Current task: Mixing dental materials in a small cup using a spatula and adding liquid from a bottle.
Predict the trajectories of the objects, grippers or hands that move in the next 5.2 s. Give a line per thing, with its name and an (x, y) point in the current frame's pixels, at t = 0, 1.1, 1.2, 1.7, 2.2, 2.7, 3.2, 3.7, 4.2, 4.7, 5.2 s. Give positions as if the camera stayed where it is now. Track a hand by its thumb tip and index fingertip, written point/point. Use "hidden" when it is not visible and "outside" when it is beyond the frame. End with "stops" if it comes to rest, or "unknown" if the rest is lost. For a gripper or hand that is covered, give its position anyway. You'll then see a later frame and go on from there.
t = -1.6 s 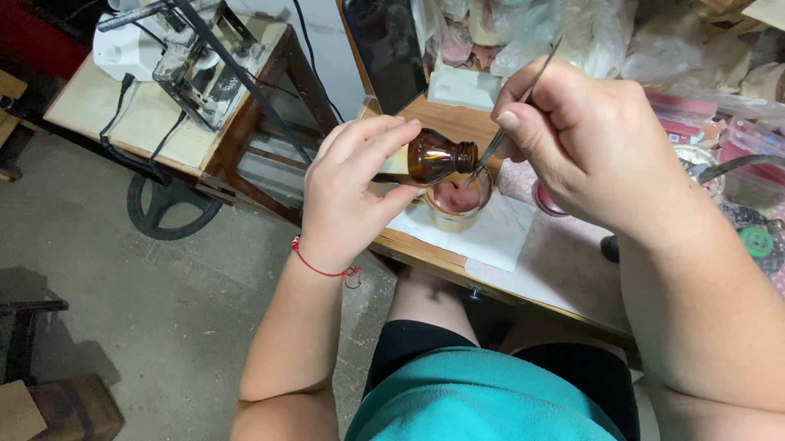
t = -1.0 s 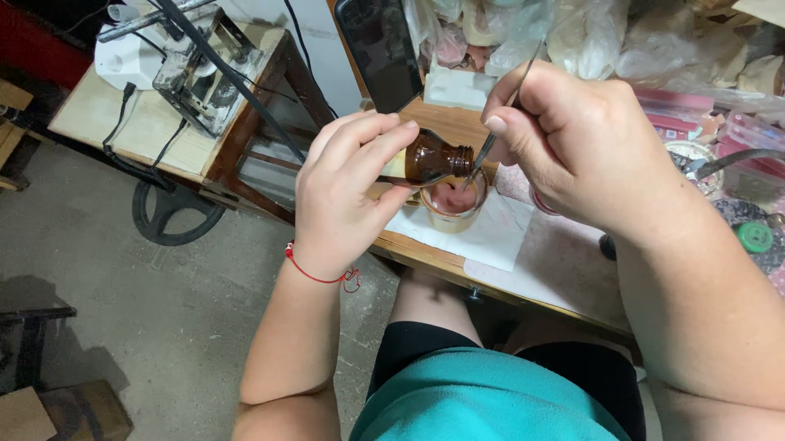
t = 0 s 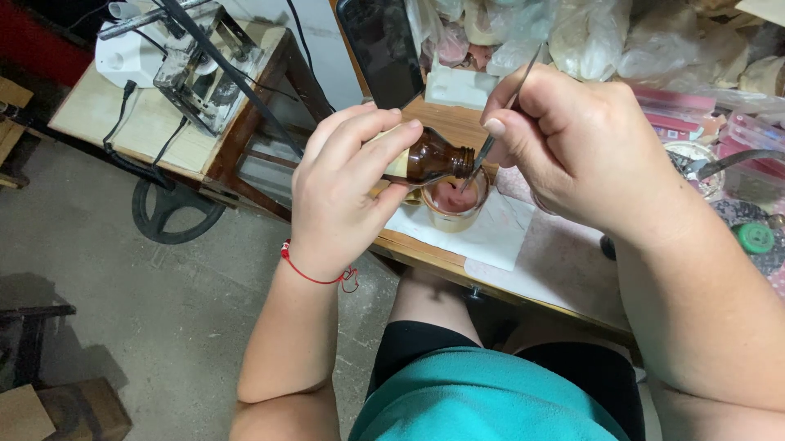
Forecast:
brown glass bottle: (417, 156) (418, 158) (418, 158) (419, 157) (419, 157) (418, 156) (416, 117) stops
small yellow-brown mixing cup: (455, 197) (455, 197) (455, 197) (455, 197) (455, 197) (455, 197) (455, 197) (455, 197) (456, 193) (436, 228) (440, 226)
metal dental spatula: (504, 115) (500, 118) (500, 118) (498, 119) (499, 119) (502, 117) (498, 122) (498, 123) (485, 151) (464, 198) (476, 188)
left hand: (392, 171)/(411, 128) (387, 170)/(414, 129) (387, 170)/(414, 128) (387, 171)/(414, 129) (385, 171)/(414, 129) (405, 176)/(411, 126) (423, 140)/(406, 102) (410, 151)/(382, 111) (454, 233)/(459, 162) (464, 258)/(442, 185) (464, 255)/(438, 181)
right hand: (494, 115)/(497, 118) (490, 119)/(493, 122) (490, 119)/(494, 122) (490, 120)/(493, 123) (489, 120)/(493, 124) (493, 117)/(494, 123) (488, 119)/(494, 118) (489, 124)/(490, 119) (481, 159)/(471, 157) (470, 227)/(458, 218) (469, 191)/(467, 199)

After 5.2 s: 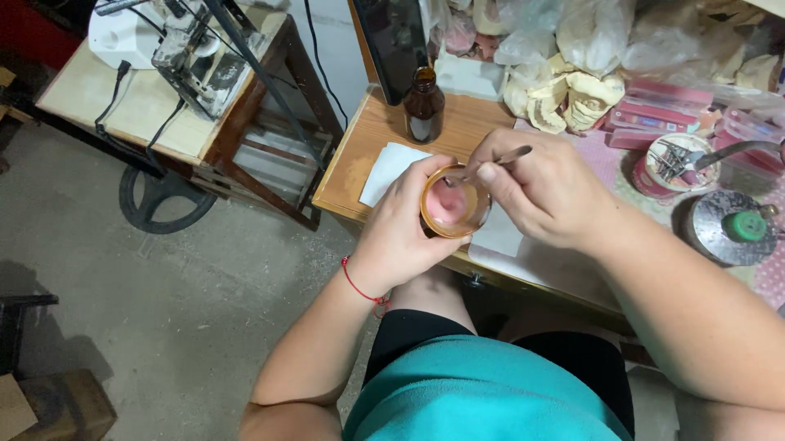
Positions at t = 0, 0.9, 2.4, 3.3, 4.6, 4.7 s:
small yellow-brown mixing cup: (454, 202) (467, 195) (473, 198) (473, 199) (446, 174) (440, 173)
metal dental spatula: (488, 167) (537, 160) (539, 181) (496, 181) (547, 155) (553, 157)
left hand: (470, 237)/(447, 163) (472, 234)/(460, 161) (477, 235)/(465, 163) (477, 237)/(469, 162) (465, 207)/(431, 142) (465, 204)/(426, 143)
right hand: (483, 168)/(477, 178) (523, 161)/(529, 159) (516, 193)/(525, 183) (482, 186)/(479, 186) (526, 160)/(516, 160) (529, 161)/(521, 162)

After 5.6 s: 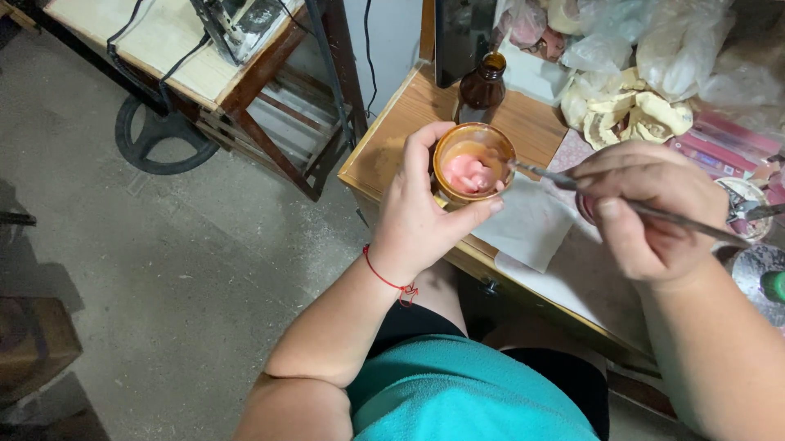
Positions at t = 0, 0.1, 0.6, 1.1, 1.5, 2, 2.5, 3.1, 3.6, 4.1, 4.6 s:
small yellow-brown mixing cup: (473, 164) (470, 162) (487, 180) (485, 177) (484, 177) (527, 256) (507, 204) (532, 275) (521, 202) (495, 175) (504, 189)
metal dental spatula: (623, 201) (619, 195) (609, 191) (595, 201) (604, 209) (592, 200) (646, 170) (602, 200) (634, 187) (595, 225) (564, 252)
left hand: (496, 206)/(448, 131) (493, 205)/(446, 130) (500, 215)/(468, 140) (493, 211)/(465, 139) (499, 222)/(469, 143) (499, 297)/(540, 215) (492, 256)/(513, 166) (489, 292)/(557, 253) (509, 244)/(531, 151) (516, 213)/(474, 133) (523, 214)/(479, 154)
right hand: (599, 196)/(589, 197) (601, 191)/(592, 189) (584, 188)/(574, 185) (566, 200)/(563, 202) (573, 204)/(566, 209) (595, 212)/(567, 215) (613, 184)/(591, 188) (591, 223)/(566, 220) (606, 184)/(603, 182) (560, 218)/(575, 221) (526, 235)/(531, 233)

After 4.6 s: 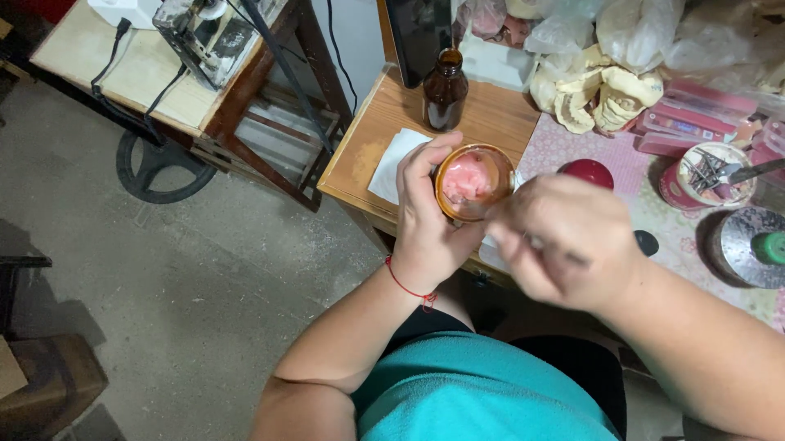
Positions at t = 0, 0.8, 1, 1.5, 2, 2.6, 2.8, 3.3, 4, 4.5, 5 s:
brown glass bottle: (445, 91) (445, 91) (445, 91) (445, 91) (445, 91) (445, 91) (445, 91) (445, 91) (431, 104) (446, 137) (455, 135)
small yellow-brown mixing cup: (473, 184) (486, 179) (490, 184) (486, 186) (492, 195) (495, 189) (491, 181) stops
metal dental spatula: (536, 240) (530, 147) (535, 147) (547, 180) (540, 167) (564, 144) (582, 140) (544, 142) (587, 106) (584, 75) (573, 80)
left hand: (501, 205)/(447, 151) (489, 222)/(481, 142) (490, 228)/(483, 146) (488, 230)/(486, 147) (498, 236)/(487, 154) (496, 233)/(490, 149) (492, 227)/(489, 139) (440, 111)/(408, 54) (444, 139)/(423, 69) (447, 169)/(436, 105) (438, 165)/(443, 104)
right hand: (496, 227)/(503, 225) (508, 153)/(512, 161) (519, 146)/(522, 160) (523, 180)/(524, 180) (520, 165)/(524, 180) (540, 147)/(541, 164) (559, 137)/(554, 152) (515, 154)/(515, 154) (564, 110)/(561, 124) (567, 68)/(558, 97) (554, 75)/(548, 101)

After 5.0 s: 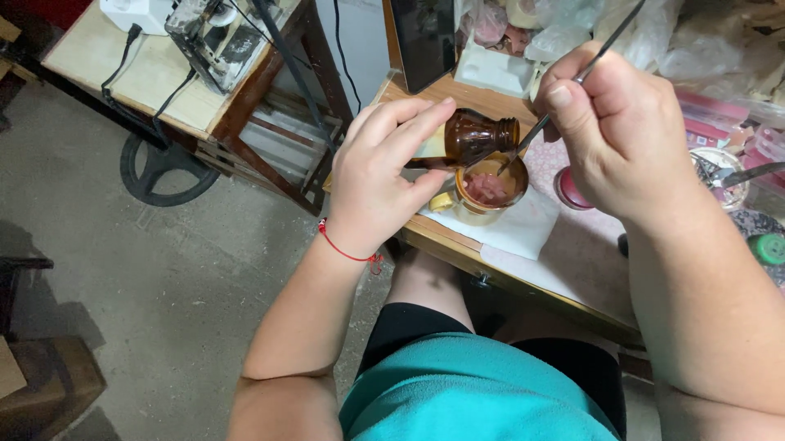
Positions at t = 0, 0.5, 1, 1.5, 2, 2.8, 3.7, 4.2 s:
metal dental spatula: (572, 86) (543, 113) (539, 111) (540, 107) (538, 108) (537, 105) (535, 112) (534, 113)
left hand: (442, 166)/(448, 108) (421, 156)/(447, 104) (414, 149)/(447, 104) (403, 143)/(448, 103) (399, 143)/(451, 102) stops
right hand: (553, 81)/(548, 106) (536, 93)/(541, 106) (529, 99)/(534, 110) (526, 104)/(532, 111) stops

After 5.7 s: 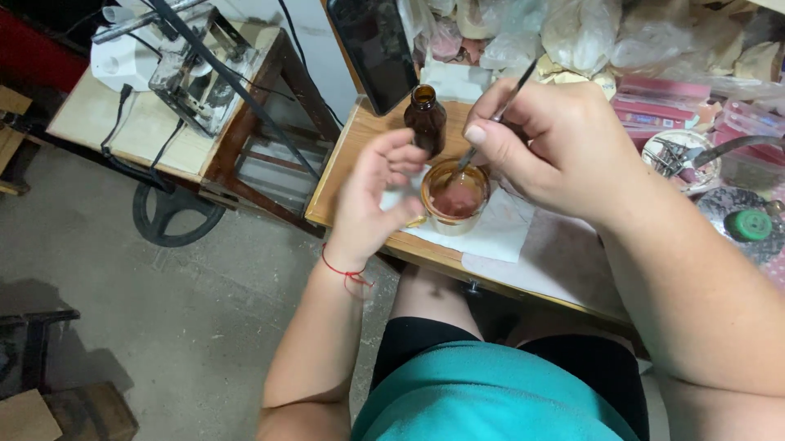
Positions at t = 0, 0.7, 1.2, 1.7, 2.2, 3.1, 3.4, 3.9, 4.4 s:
small yellow-brown mixing cup: (455, 196) (452, 201) (443, 209) (464, 257) (478, 259) (465, 252) (463, 250) (469, 249) (468, 242)
metal dental spatula: (495, 119) (470, 143) (486, 171) (512, 230) (524, 212) (540, 233) (511, 246) (523, 213) (528, 189)
left hand: (419, 198)/(407, 134) (449, 236)/(456, 165) (462, 243)/(439, 166) (486, 300)/(473, 216) (499, 303)/(483, 220) (492, 290)/(469, 211) (490, 275)/(462, 210) (498, 270)/(465, 208) (505, 280)/(458, 204)
right hand: (471, 130)/(479, 133) (449, 156)/(454, 155) (468, 181)/(462, 174) (498, 242)/(484, 239) (499, 211)/(493, 231) (531, 234)/(505, 238) (502, 257)/(491, 255) (507, 207)/(495, 226) (517, 187)/(501, 207)

